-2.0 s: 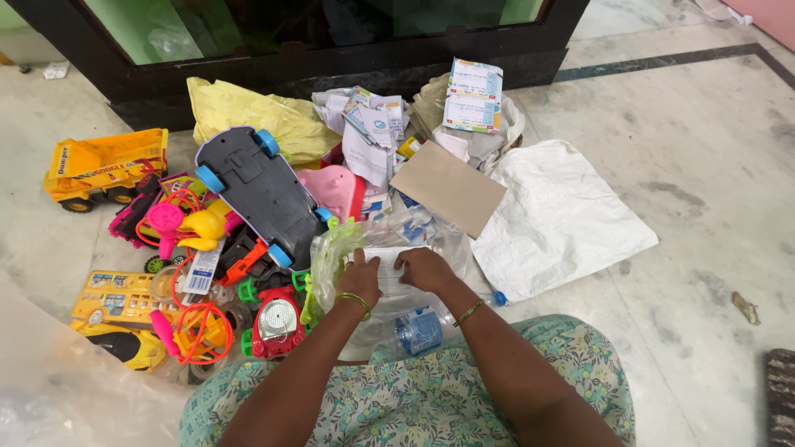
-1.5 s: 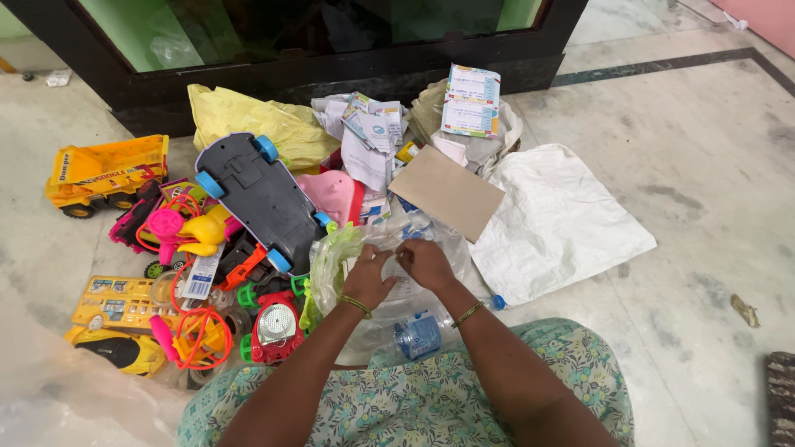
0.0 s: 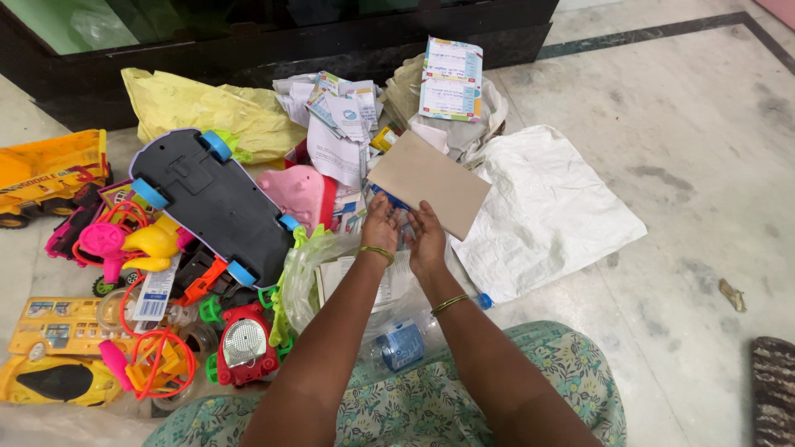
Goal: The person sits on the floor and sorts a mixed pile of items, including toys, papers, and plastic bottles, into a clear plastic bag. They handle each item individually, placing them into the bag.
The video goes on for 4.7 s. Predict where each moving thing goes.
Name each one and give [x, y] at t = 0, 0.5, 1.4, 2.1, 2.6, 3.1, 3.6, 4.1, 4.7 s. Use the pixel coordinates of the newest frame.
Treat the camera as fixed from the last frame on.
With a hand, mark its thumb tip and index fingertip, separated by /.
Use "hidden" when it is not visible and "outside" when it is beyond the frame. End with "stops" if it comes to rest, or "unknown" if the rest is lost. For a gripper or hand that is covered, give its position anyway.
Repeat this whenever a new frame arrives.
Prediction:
brown cardboard sheet: [429, 184] [404, 185] [362, 239] [365, 263] [370, 267] [364, 279] stops
clear plastic bag: [360, 292] [360, 292] [360, 292] [359, 312] [362, 312] [364, 308] [367, 302] [367, 297] [365, 295]
left hand: [382, 200]/[383, 194] [381, 210]/[373, 203] [316, 266]/[327, 258] [324, 263]/[316, 263] [330, 278]/[314, 269] [296, 248]/[306, 261] [304, 253]/[306, 251] [318, 257]/[310, 249] [323, 274]/[318, 254]
right hand: [423, 214]/[421, 202] [420, 224]/[420, 224] [400, 251]/[409, 233] [409, 275]/[414, 254] [409, 242]/[429, 232] [403, 249]/[417, 254] [399, 261]/[422, 253] [398, 268]/[433, 246] [396, 276]/[403, 235]

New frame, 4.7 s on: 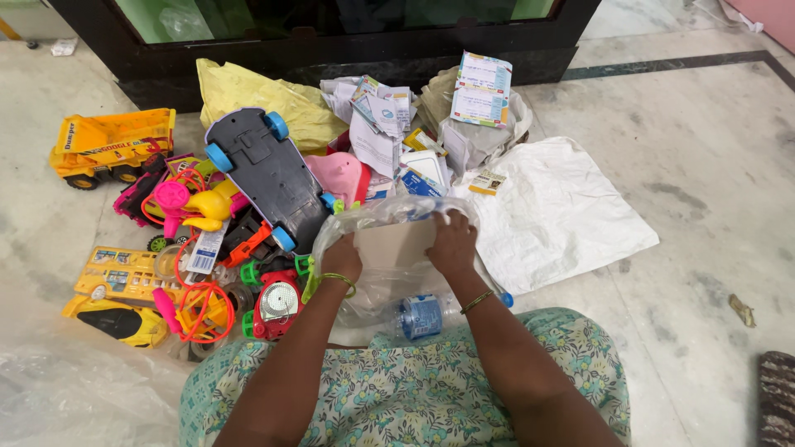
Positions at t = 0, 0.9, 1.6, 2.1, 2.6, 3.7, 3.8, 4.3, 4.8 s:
brown cardboard sheet: [395, 258] [389, 242] [397, 243] stops
clear plastic bag: [394, 268] [390, 241] [393, 252] [392, 255] [392, 261] [390, 261] [390, 261] [393, 252] [396, 248]
cream printed leaflet with red edge: hidden hidden hidden hidden hidden [398, 178] [397, 190] [397, 230] [400, 241]
left hand: [356, 248]/[352, 230] [384, 250]/[376, 228] [391, 225]/[399, 208] [388, 226]/[383, 204] [389, 229]/[383, 209] [383, 211]/[381, 197] [371, 208]/[373, 190] [371, 233]/[377, 204] [384, 260]/[391, 232]
right hand: [424, 254]/[433, 217] [400, 246]/[400, 218] [404, 224]/[399, 205] [415, 201]/[415, 182] [404, 207]/[405, 203] [421, 192]/[427, 190] [423, 196]/[430, 196] [416, 240]/[423, 215] [410, 251]/[424, 229]

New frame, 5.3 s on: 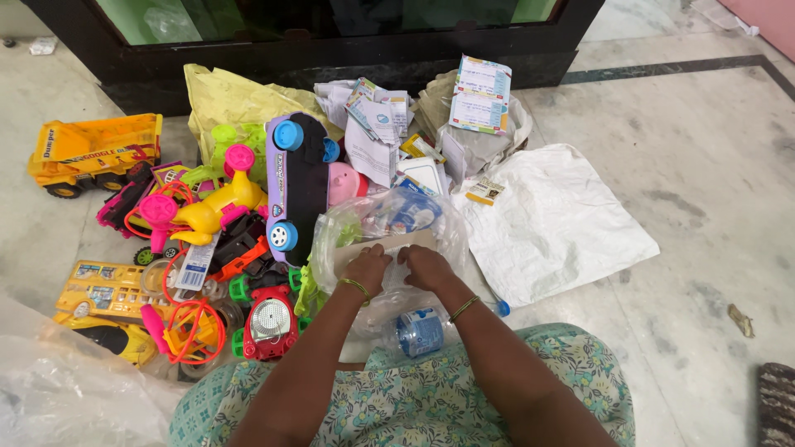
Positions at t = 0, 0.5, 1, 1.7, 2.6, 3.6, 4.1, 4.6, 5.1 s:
clear plastic bag: [390, 264] [390, 265] [386, 280] [388, 283] [388, 284] [387, 280] [391, 276] stops
flattened blue carton: [414, 202] [414, 202] [414, 202] [416, 203] [416, 196] [402, 242] [404, 268] [400, 271] [408, 273]
left hand: [377, 288]/[390, 262] [396, 244]/[390, 200] [381, 261]/[390, 232] [383, 265]/[389, 232] [385, 263]/[392, 236] [373, 230]/[366, 216] [372, 251]/[381, 244] [385, 284]/[384, 253] [387, 287]/[399, 215]
right hand: [408, 283]/[403, 265] [411, 222]/[419, 182] [417, 227]/[429, 207] [434, 214]/[434, 214] [442, 205]/[441, 209] [430, 257]/[430, 257] [421, 276]/[438, 264] [414, 291]/[412, 273] [410, 232]/[409, 201]

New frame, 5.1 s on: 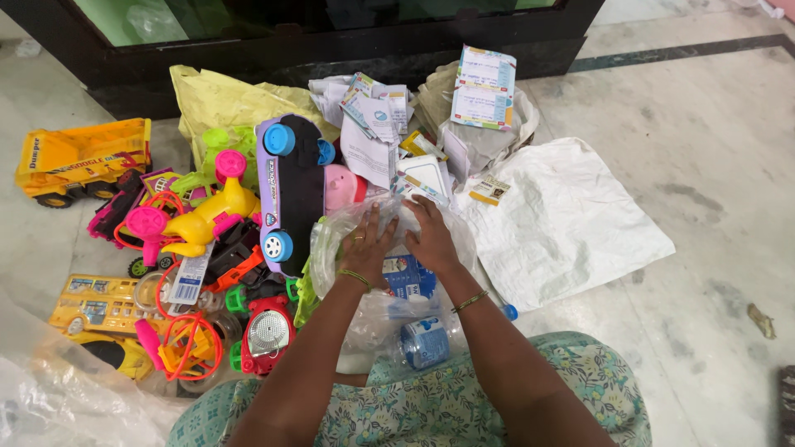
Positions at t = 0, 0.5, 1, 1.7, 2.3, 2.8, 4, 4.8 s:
flat white phone-case box: hidden [410, 208] [409, 214] [413, 210] [414, 207] [418, 201] [409, 192] [404, 192]
left hand: [386, 291]/[396, 215] [382, 292]/[384, 228] [383, 294]/[389, 231] [390, 291]/[393, 237] [395, 287]/[395, 238] [397, 288]/[400, 230] [403, 238]/[387, 219] [375, 208]/[378, 200]
right hand: [408, 233]/[406, 201] [417, 224]/[420, 205] [418, 220]/[425, 212] [424, 213]/[432, 212] [435, 204]/[436, 204] [431, 201]/[438, 199] [429, 184]/[434, 178] [432, 190]/[433, 178]

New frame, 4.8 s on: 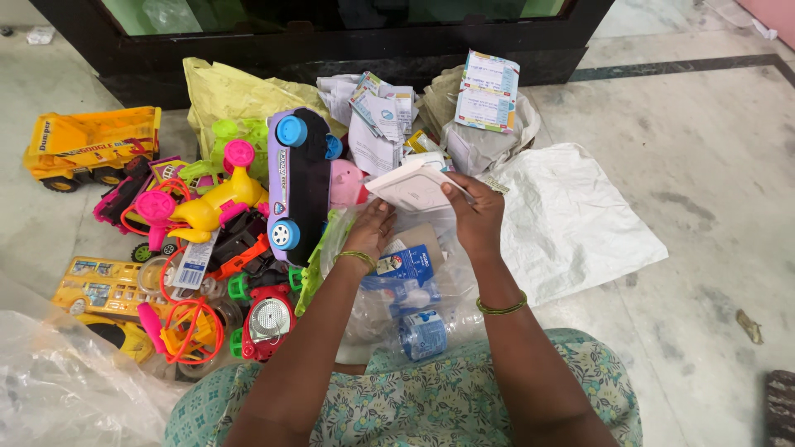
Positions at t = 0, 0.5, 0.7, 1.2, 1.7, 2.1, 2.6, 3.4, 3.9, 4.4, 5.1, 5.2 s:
flat white phone-case box: [415, 187] [417, 207] [411, 222] [409, 257] [407, 281] [409, 278] [413, 276] [409, 279] [409, 279] [409, 279] hidden hidden
white leaflet with black print: hidden hidden hidden hidden hidden hidden [416, 196] [419, 192] [407, 214] [398, 256] [388, 261] [379, 262]
left hand: [384, 204]/[387, 196] [373, 211]/[374, 201] [371, 225]/[372, 218] [376, 256]/[362, 224] [385, 303]/[364, 230] [396, 285]/[399, 244] [399, 256]/[400, 250] [409, 239]/[404, 213] [381, 208]/[389, 211] [373, 264]/[365, 243] [422, 272]/[426, 251] [429, 262]/[432, 244]
right hand: [444, 186]/[445, 175] [466, 201]/[466, 195] [452, 222]/[454, 214] [440, 256]/[451, 242] [436, 294]/[450, 254] [427, 273]/[428, 253] [412, 250]/[409, 247] [425, 217]/[428, 198] [435, 227]/[433, 215] [427, 247]/[423, 235] [443, 226]/[446, 218] [446, 227]/[455, 212]

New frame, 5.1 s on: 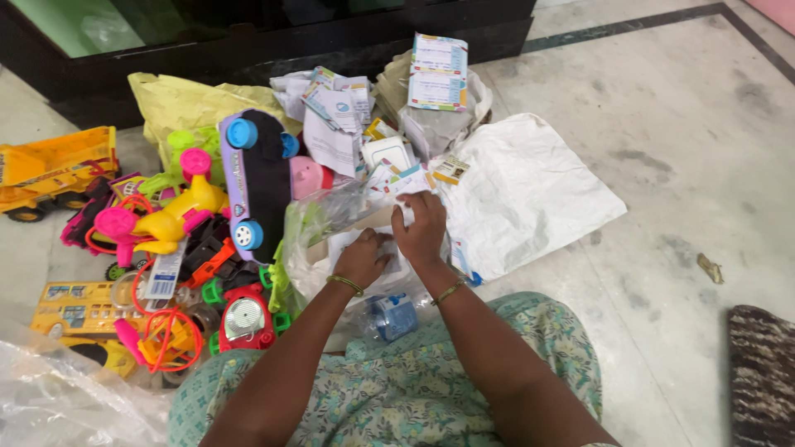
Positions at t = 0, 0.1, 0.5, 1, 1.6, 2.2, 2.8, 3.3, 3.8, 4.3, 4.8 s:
white card with colourful border: [460, 258] [460, 258] [448, 254] [412, 211] [397, 216] [371, 252] [367, 251] [375, 265] stops
white printed paper slip: hidden hidden [339, 192] [339, 192] [339, 192] [339, 192] [339, 192] [352, 193] [339, 188] [351, 200] [360, 227]
left hand: [387, 258]/[388, 238] [392, 248]/[393, 231] [398, 258]/[401, 241] [378, 232]/[391, 232] [371, 226]/[378, 229] [341, 253]/[343, 249] [372, 275]/[369, 257] [361, 210]/[350, 190] [352, 211]/[326, 189] [339, 207]/[340, 199] [353, 231]/[343, 207]
right hand: [398, 211]/[400, 202] [402, 212]/[409, 196] [403, 231]/[433, 224] [395, 238]/[416, 220] [368, 269]/[369, 241] [373, 279]/[364, 259] [374, 283]/[370, 262] [380, 211]/[378, 195] [352, 215]/[362, 173] [367, 206]/[364, 208] [390, 243]/[386, 236]

